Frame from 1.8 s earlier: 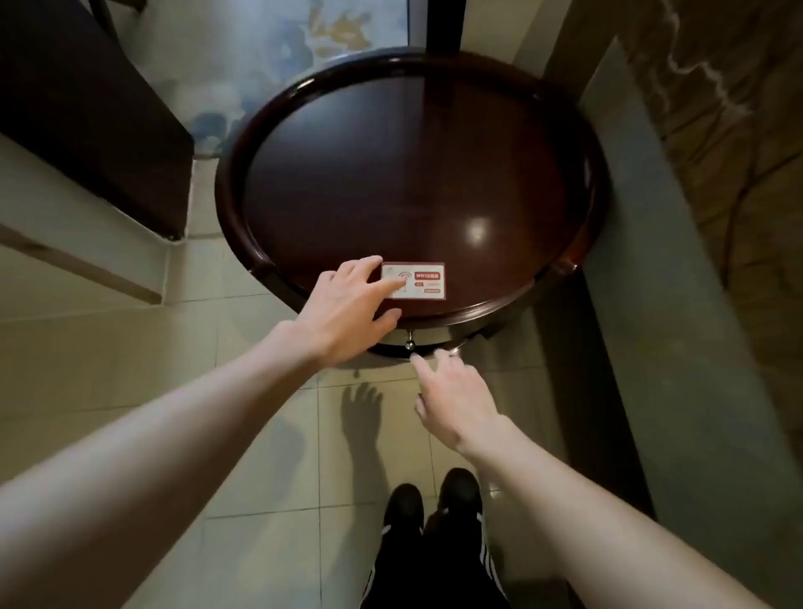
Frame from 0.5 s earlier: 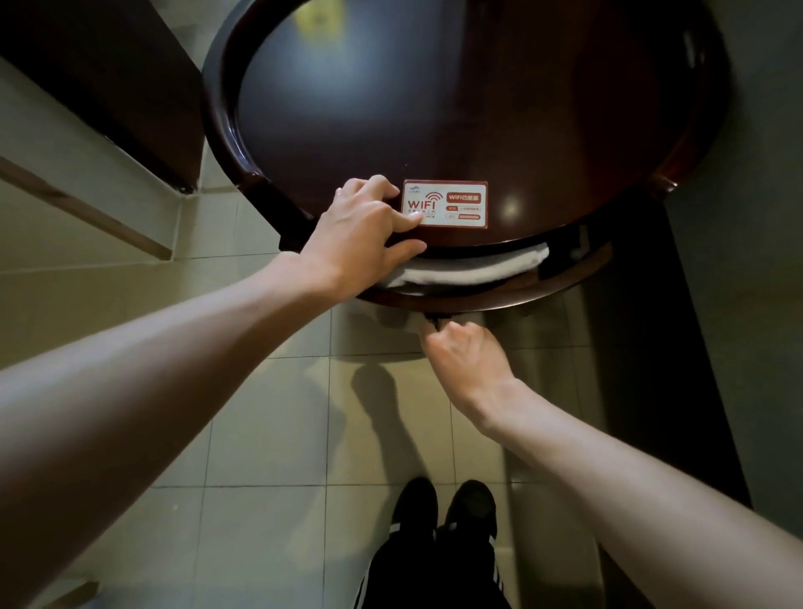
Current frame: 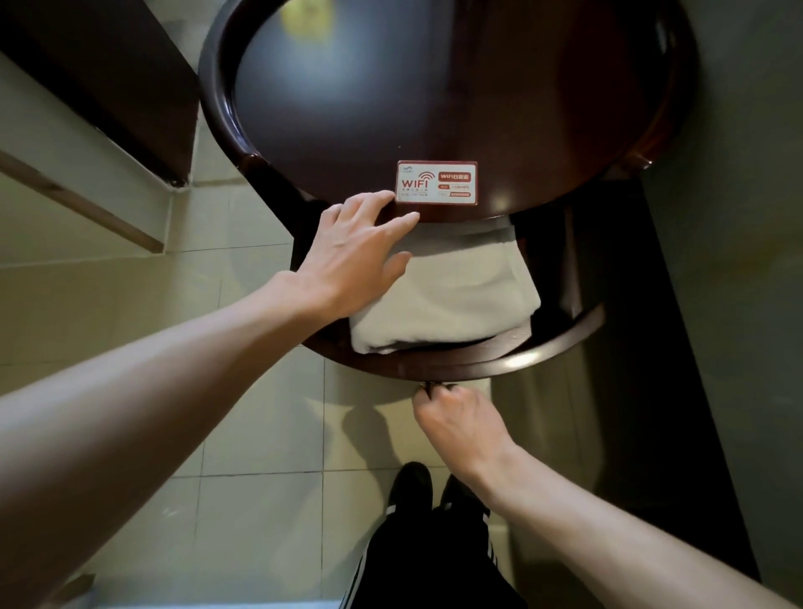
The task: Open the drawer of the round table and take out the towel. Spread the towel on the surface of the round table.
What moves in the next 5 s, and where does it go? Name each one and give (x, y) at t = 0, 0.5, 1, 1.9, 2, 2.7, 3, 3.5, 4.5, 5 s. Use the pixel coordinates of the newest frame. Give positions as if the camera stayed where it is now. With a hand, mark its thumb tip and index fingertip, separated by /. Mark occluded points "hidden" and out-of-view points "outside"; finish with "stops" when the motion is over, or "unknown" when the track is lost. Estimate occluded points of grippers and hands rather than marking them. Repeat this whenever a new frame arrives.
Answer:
dark wooden drawer with metal knob: (445, 345) (446, 364) (431, 344) stops
white towel: (443, 286) (443, 286) (443, 286) (435, 290) (436, 288) (442, 276) (447, 272) (458, 275) (467, 63) (452, 29)
left hand: (407, 249)/(415, 206) (403, 265)/(414, 217) (399, 295)/(407, 261) (370, 351)/(418, 289) (369, 343)/(417, 287) (407, 294)/(426, 253) (416, 281)/(438, 244) (432, 317)/(435, 231) (359, 32)/outside (372, 65)/(400, 5)
right hand: (456, 441)/(444, 433) (466, 472)/(446, 449) (438, 349)/(427, 335) (474, 338)/(432, 294) (473, 336)/(432, 293) (448, 373)/(455, 253) (477, 341)/(472, 246) (468, 289)/(464, 250) (476, 18)/outside (477, 13)/outside

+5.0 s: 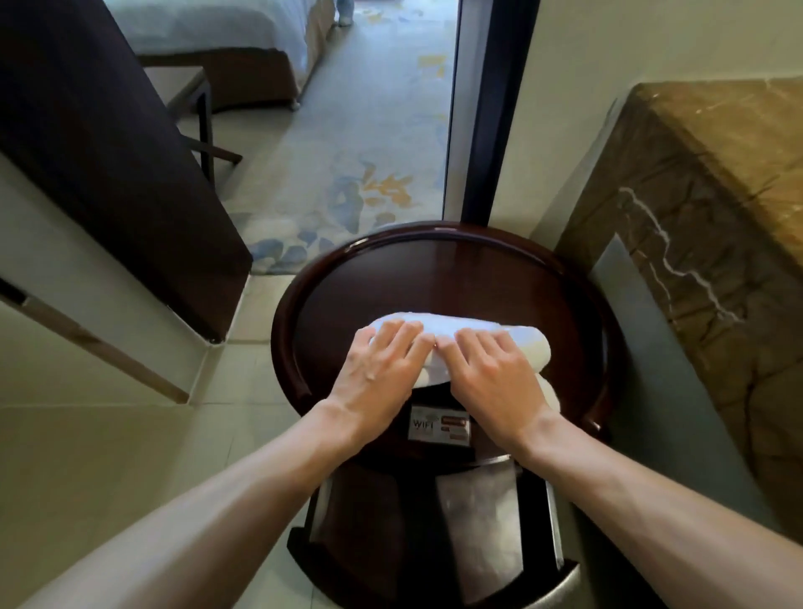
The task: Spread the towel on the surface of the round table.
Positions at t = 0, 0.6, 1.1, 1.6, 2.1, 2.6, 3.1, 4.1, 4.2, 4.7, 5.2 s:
dark wooden drawer with metal knob: (432, 546) (432, 546) (432, 546) (432, 546) (432, 546) (432, 546) (430, 534) (433, 474) stops
left hand: (399, 380)/(420, 346) (428, 426)/(431, 377) (432, 401)/(436, 363) (430, 415)/(438, 379) (437, 443)/(441, 391) (436, 446)/(441, 393) (439, 443)/(443, 391) (421, 493)/(448, 407) (417, 494)/(448, 414) (401, 467)/(441, 424) (400, 446)/(449, 421)
right hand: (467, 356)/(452, 340) (434, 440)/(443, 379) (437, 416)/(447, 362) (444, 450)/(450, 391) (445, 571)/(441, 503) outside/(428, 567) outside/(432, 536) (460, 504)/(461, 452) (476, 495)/(466, 445) (478, 464)/(467, 446) (480, 456)/(468, 450)

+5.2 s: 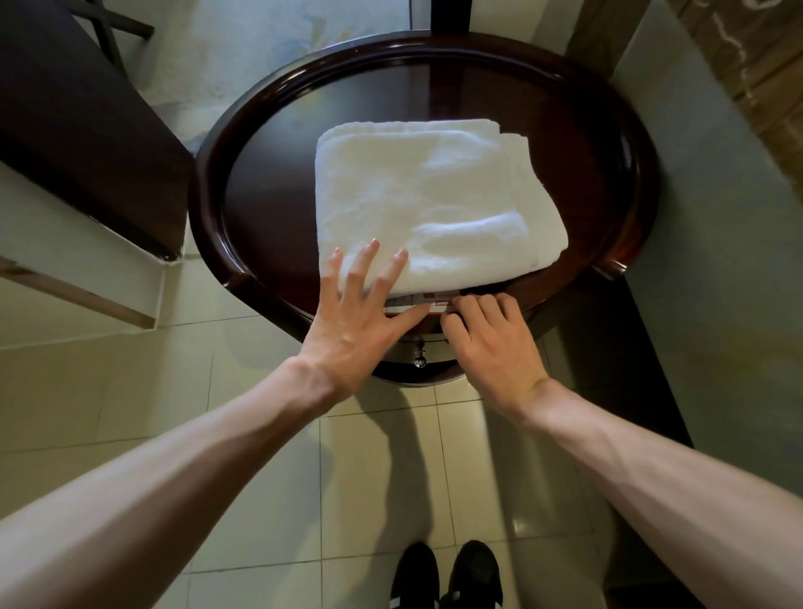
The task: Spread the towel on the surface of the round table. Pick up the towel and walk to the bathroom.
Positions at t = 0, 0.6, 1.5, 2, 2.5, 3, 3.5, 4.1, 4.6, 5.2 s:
white towel: (434, 207) (434, 207) (440, 268) (445, 265) (448, 249) (478, 229) hidden hidden hidden hidden
left hand: (375, 326)/(432, 287) (394, 283)/(381, 207) (402, 330)/(382, 275) (357, 350)/(413, 284) (374, 331)/(423, 256) (301, 130)/outside unknown
right hand: (475, 325)/(460, 321) (451, 282)/(457, 235) (438, 354)/(460, 273) (478, 373)/(452, 303) (488, 344)/(478, 258) (556, 189)/(507, 82) unknown

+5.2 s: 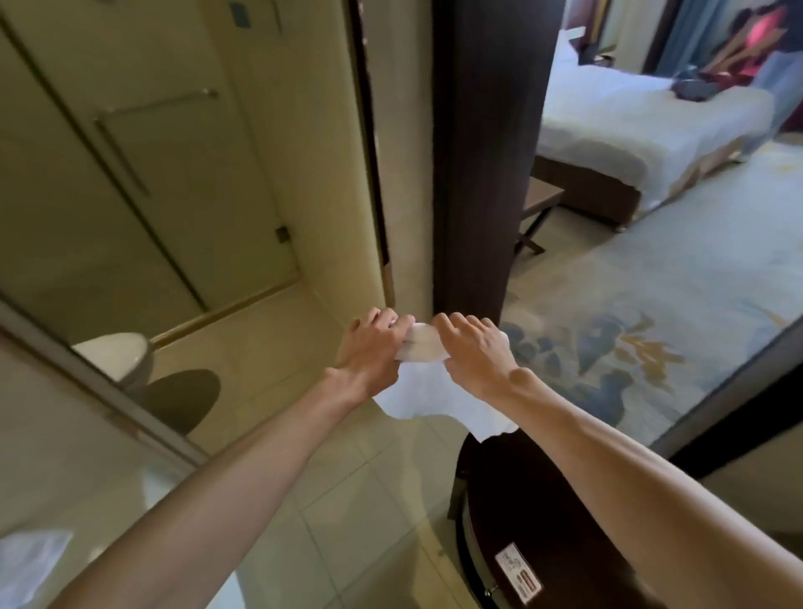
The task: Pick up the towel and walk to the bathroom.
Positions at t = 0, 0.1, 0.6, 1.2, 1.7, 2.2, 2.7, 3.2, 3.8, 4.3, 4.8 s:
white towel: (439, 379) (412, 380) (277, 406) (250, 321) (222, 279) (199, 241) (183, 207) (176, 198) (182, 182) (185, 183) (188, 204)
left hand: (387, 354)/(409, 320) (357, 361)/(378, 326) (224, 395)/(234, 349) (201, 326)/(207, 289) (185, 279)/(185, 252) (166, 239)/(168, 218) (155, 208)/(153, 188) (151, 197)/(149, 180) (161, 182)/(161, 167) (165, 185)/(165, 172) (170, 207)/(171, 198)
right hand: (457, 352)/(442, 329) (428, 351)/(411, 331) (290, 366)/(269, 355) (257, 295)/(235, 285) (227, 255)/(208, 245) (201, 226)/(185, 213) (185, 196)/(170, 184) (177, 190)/(165, 180) (184, 175)/(176, 168) (188, 179)/(179, 173) (194, 201)/(185, 198)

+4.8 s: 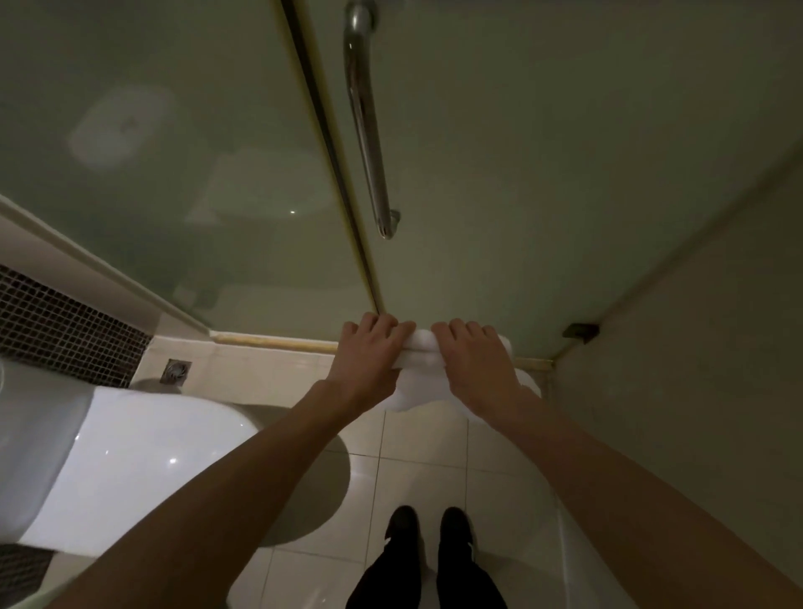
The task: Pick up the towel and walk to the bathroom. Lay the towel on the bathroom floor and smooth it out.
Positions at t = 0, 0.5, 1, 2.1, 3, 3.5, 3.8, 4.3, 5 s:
white towel: (439, 372) (444, 386) (440, 391) (430, 410) (431, 411) (432, 413) (429, 416) (428, 417) (415, 417)
left hand: (394, 362)/(411, 322) (412, 380)/(421, 356) (418, 391)/(423, 371) (413, 431)/(417, 412) (425, 436)/(422, 405) (430, 423)/(428, 400) (429, 410)/(437, 385) (422, 413)/(426, 397) (363, 421)/(366, 409)
right hand: (458, 365)/(443, 337) (456, 389)/(445, 369) (443, 392)/(437, 375) (443, 433)/(437, 419) (436, 433)/(431, 411) (438, 429)/(432, 412) (444, 419)/(439, 408) (423, 407)/(433, 387) (381, 442)/(383, 410)

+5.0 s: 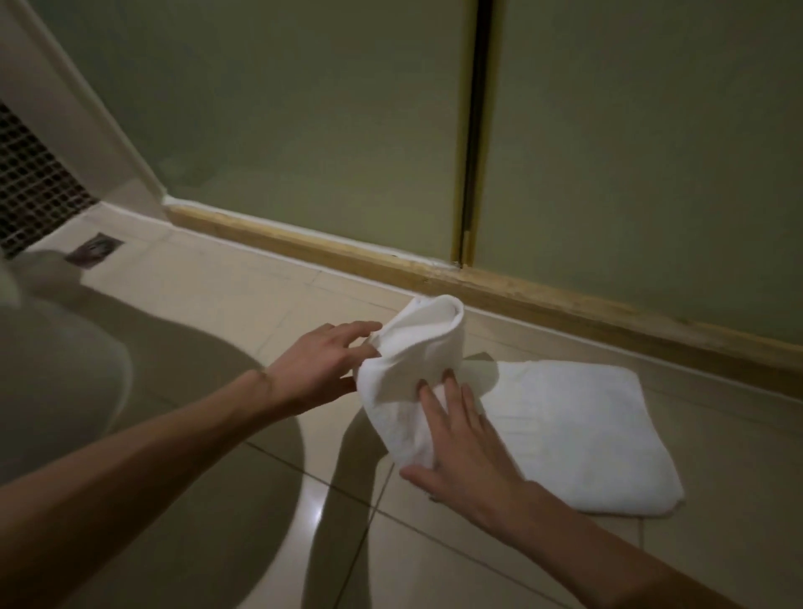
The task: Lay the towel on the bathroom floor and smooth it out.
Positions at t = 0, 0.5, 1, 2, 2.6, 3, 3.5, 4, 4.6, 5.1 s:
white towel: (508, 417) (489, 433) (493, 432) (505, 462) (499, 481) (493, 478) (490, 485) (513, 485) (662, 526) (687, 523)
left hand: (361, 388)/(379, 359) (282, 415)/(299, 396) (386, 431)/(396, 390) (418, 430)/(447, 391) (490, 484)/(474, 416) (475, 455)/(486, 397) (448, 433)/(446, 383) (470, 430)/(475, 382) (569, 450)/(570, 388) (569, 463)/(576, 410)
right hand: (394, 462)/(423, 372) (393, 512)/(389, 452) (435, 447)/(443, 399) (448, 505)/(489, 454) (497, 481)/(490, 429) (488, 470)/(496, 420) (523, 426)/(548, 405) (554, 411)/(556, 418) (792, 480)/(781, 467) outside

